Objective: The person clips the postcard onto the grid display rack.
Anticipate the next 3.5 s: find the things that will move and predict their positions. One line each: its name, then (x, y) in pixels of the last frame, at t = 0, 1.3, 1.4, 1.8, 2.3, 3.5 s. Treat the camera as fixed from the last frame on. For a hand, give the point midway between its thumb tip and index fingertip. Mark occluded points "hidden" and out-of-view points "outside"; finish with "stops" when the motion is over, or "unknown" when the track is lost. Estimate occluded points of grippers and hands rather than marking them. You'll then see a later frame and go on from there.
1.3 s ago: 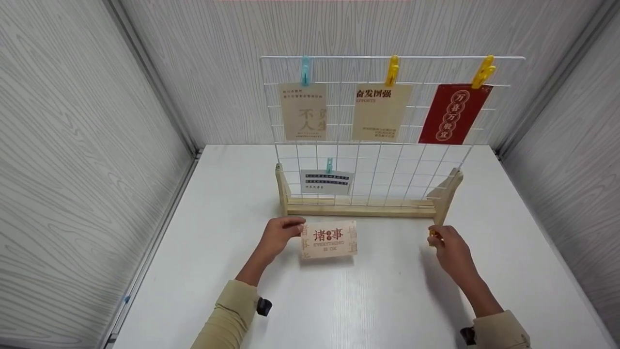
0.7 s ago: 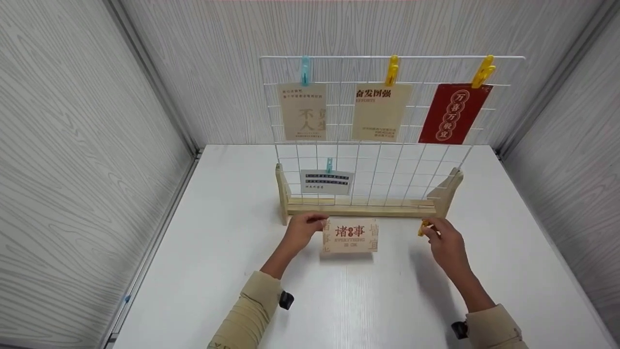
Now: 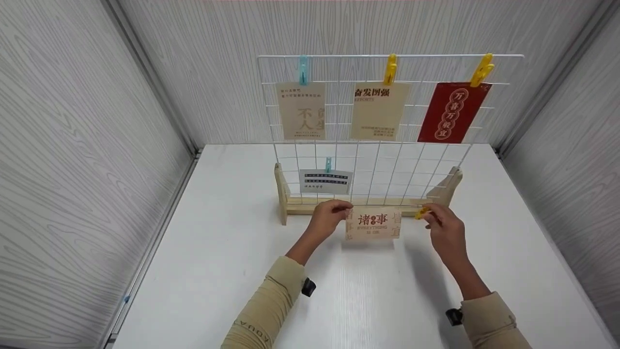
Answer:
beige postcard with large red characters: (373, 223) (400, 189) stops
small yellow clip: (422, 212) (422, 179) (422, 177) (418, 173) (416, 172) (412, 170)
left hand: (346, 204) (377, 172) stops
right hand: (418, 205) (420, 170) (419, 168) (415, 165) (413, 164) (410, 163)

